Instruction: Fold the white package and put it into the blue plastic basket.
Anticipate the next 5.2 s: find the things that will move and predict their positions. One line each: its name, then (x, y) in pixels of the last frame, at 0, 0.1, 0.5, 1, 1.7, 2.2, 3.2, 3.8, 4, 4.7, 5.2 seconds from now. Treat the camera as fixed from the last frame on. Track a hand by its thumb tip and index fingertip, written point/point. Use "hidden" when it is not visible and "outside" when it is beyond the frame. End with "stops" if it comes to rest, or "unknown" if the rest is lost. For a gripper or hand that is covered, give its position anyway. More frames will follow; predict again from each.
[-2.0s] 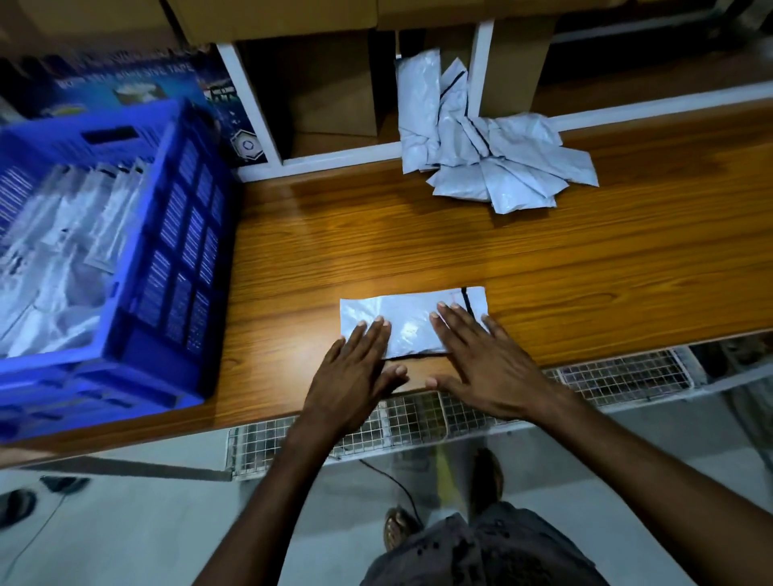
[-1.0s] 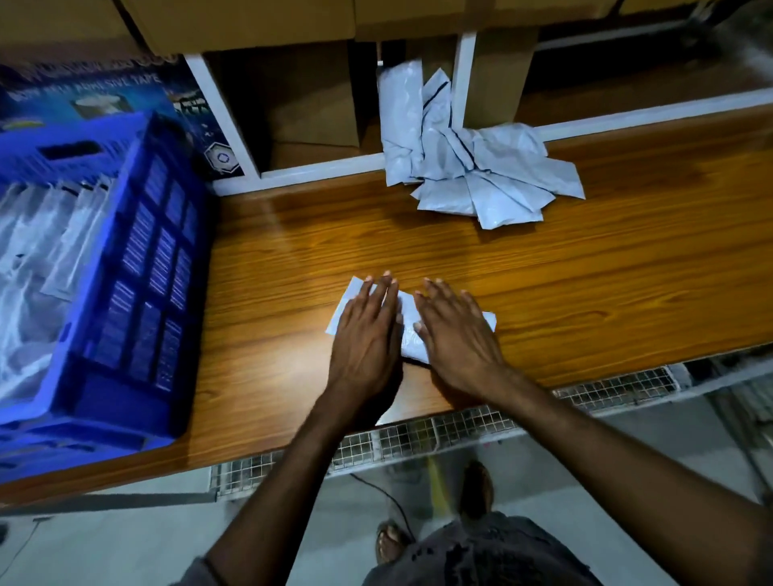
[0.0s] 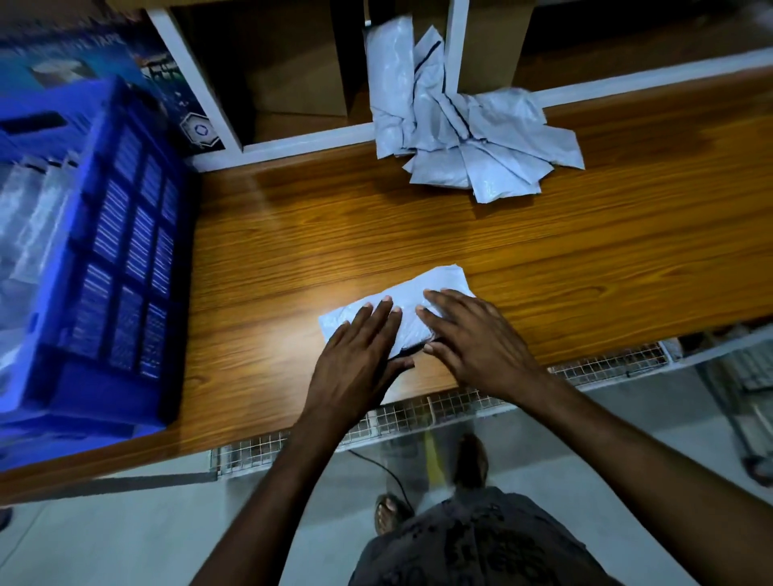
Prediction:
white plastic mailer package: (396, 312) (395, 312) (398, 304) (394, 292) (402, 304) (400, 311) (402, 322) (407, 319) (403, 323) (400, 326) (381, 281)
left hand: (407, 356)/(393, 311) (398, 351)/(396, 317) (365, 306)/(369, 299) (362, 295)/(363, 291) (373, 286)/(378, 284) (396, 350)/(398, 337) (419, 317)/(406, 289) (396, 323)/(380, 290) (394, 342)/(361, 306) (387, 333)/(358, 297) (338, 307)/(348, 284)
right hand: (428, 345)/(423, 307) (432, 343)/(424, 305) (441, 303)/(421, 283) (422, 291)/(418, 282) (425, 281)/(417, 274) (443, 328)/(434, 323) (430, 338)/(417, 292) (411, 314)/(416, 272) (426, 332)/(448, 281) (419, 323)/(433, 277) (457, 293)/(441, 280)

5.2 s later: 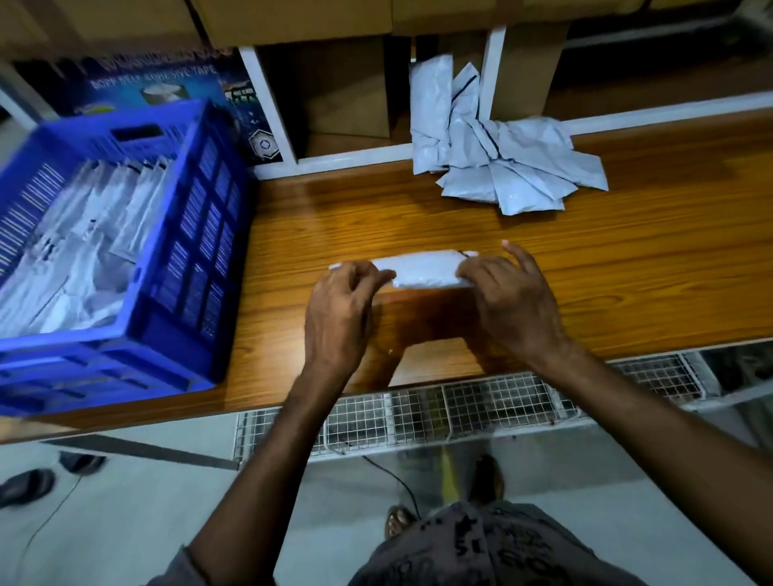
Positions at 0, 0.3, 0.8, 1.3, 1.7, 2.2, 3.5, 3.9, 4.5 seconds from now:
white plastic mailer package: (411, 269) (416, 311) (418, 312) (416, 331) (398, 381) outside (87, 306) (90, 306) (84, 309)
left hand: (372, 288)/(382, 270) (393, 345)/(396, 316) (405, 336)/(367, 298) (336, 368)/(326, 345) (273, 400)/(272, 376) outside (18, 294)/(10, 259) (14, 289)/(10, 259) (9, 290)/(12, 260)
right hand: (478, 285)/(463, 273) (464, 335)/(453, 307) (439, 326)/(468, 282) (407, 386)/(409, 311) (428, 398)/(409, 354) (96, 325)/(78, 267) (113, 337)/(133, 285) (111, 357)/(120, 255) (114, 361)/(85, 257)

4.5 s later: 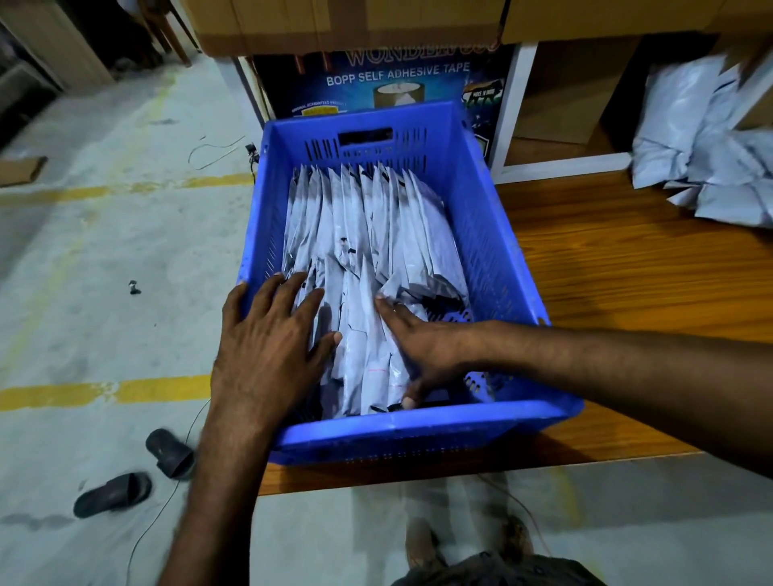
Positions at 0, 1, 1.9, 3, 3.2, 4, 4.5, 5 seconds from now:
white plastic mailer package: (396, 350) (431, 355) stops
white plastic mailer package: outside outside outside outside outside (703, 329) stops
left hand: (333, 330)/(311, 291) (521, 323)/(507, 316) (769, 318)/(743, 298) (770, 277)/(759, 268) (694, 298)/(688, 289) (722, 339)/(694, 303) (725, 345)/(689, 307) (740, 353)/(687, 307)
right hand: (406, 406)/(375, 286) (579, 312)/(568, 292) outside outside outside (737, 324)/(723, 288) (761, 327)/(753, 284) outside/(772, 291)

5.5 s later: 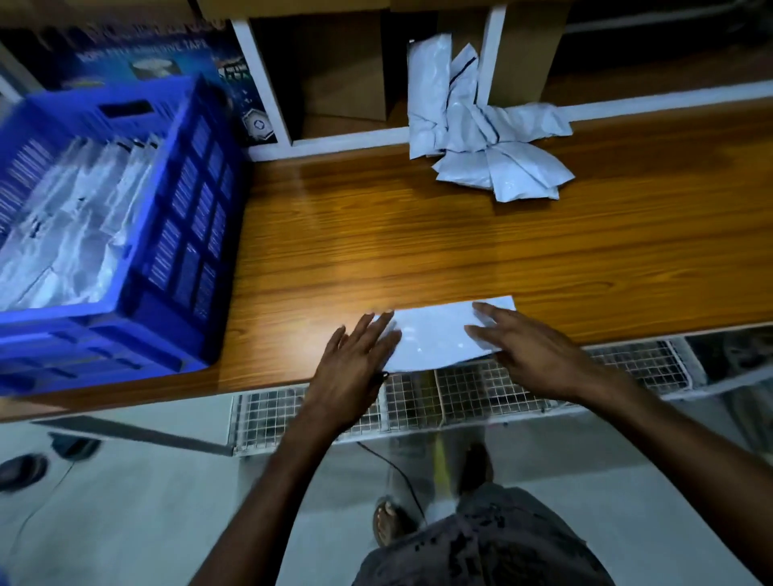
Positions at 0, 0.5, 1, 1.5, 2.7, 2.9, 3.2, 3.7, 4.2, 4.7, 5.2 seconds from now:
white plastic mailer package: (441, 333) (439, 299) (430, 294) (431, 302) outside outside (26, 239) (67, 272) (71, 275) (74, 275) (63, 272)
left hand: (387, 373)/(396, 326) (374, 281)/(350, 248) (408, 315)/(383, 281) (343, 328)/(334, 303) outside outside outside outside outside (22, 266)/(32, 237) outside/(11, 237)
right hand: (499, 352)/(465, 317) (475, 279)/(472, 238) (443, 312)/(459, 269) (413, 340)/(411, 280) (102, 240)/(65, 190) outside (81, 238)/(109, 221) (119, 253)/(128, 251) (146, 314)/(134, 241) (144, 319)/(117, 242) (101, 264)/(139, 228)

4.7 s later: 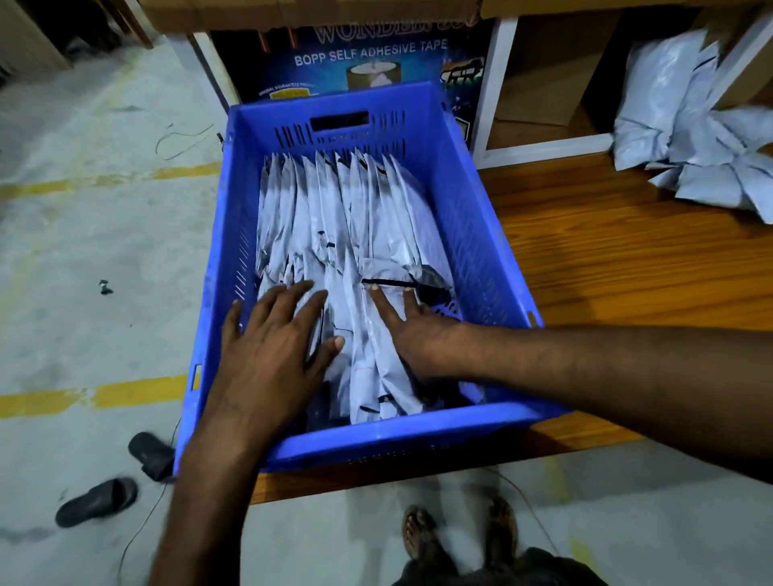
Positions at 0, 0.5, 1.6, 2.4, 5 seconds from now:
white plastic mailer package: (396, 338) (394, 339) (401, 341) (385, 340) (383, 328)
left hand: (339, 330)/(321, 289) (319, 313)/(303, 291) (318, 304)/(311, 282) (324, 304)/(315, 284) (327, 314)/(314, 281)
right hand: (424, 376)/(378, 284) (382, 315)/(400, 267) (378, 309)/(400, 288) (414, 409)/(365, 289) (413, 358)/(381, 306)

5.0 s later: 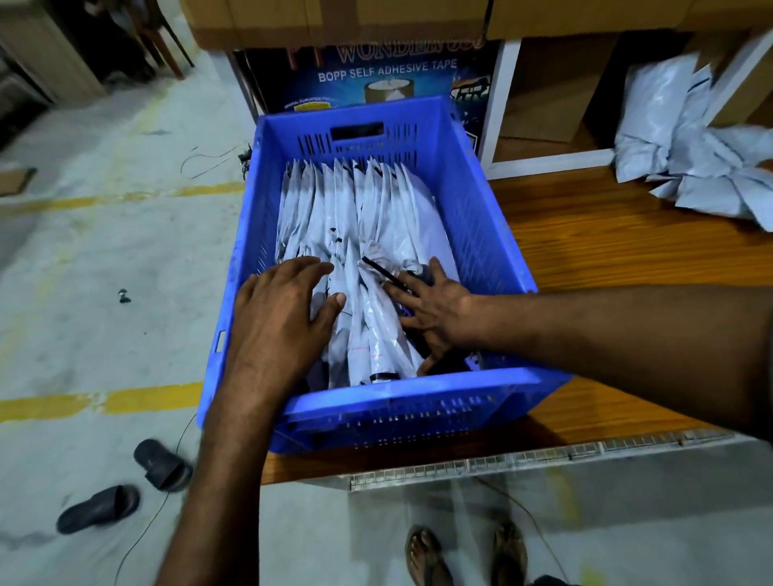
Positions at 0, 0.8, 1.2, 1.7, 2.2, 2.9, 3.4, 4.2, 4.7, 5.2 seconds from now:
white plastic mailer package: (393, 317) (380, 304) stops
puffy white plastic mailer package: (652, 116) (652, 116) (652, 116) (652, 116) (655, 116) (637, 147) (721, 206) (660, 327) (661, 316) (654, 313)
left hand: (342, 293)/(331, 264) (565, 267)/(554, 260) outside/(762, 286) (753, 278)/(703, 247) (720, 244)/(674, 220) (715, 243)/(669, 221) (709, 274)/(671, 253) (649, 317)/(625, 310) (677, 343)/(638, 312) (675, 328)/(623, 308)
right hand: (420, 348)/(391, 298) (618, 313)/(600, 288) (772, 314)/(753, 304) outside (654, 145)/(659, 85) (656, 125)/(647, 114) (760, 172)/(760, 153) (731, 298)/(711, 275) (688, 323)/(661, 296) (676, 313)/(649, 284)

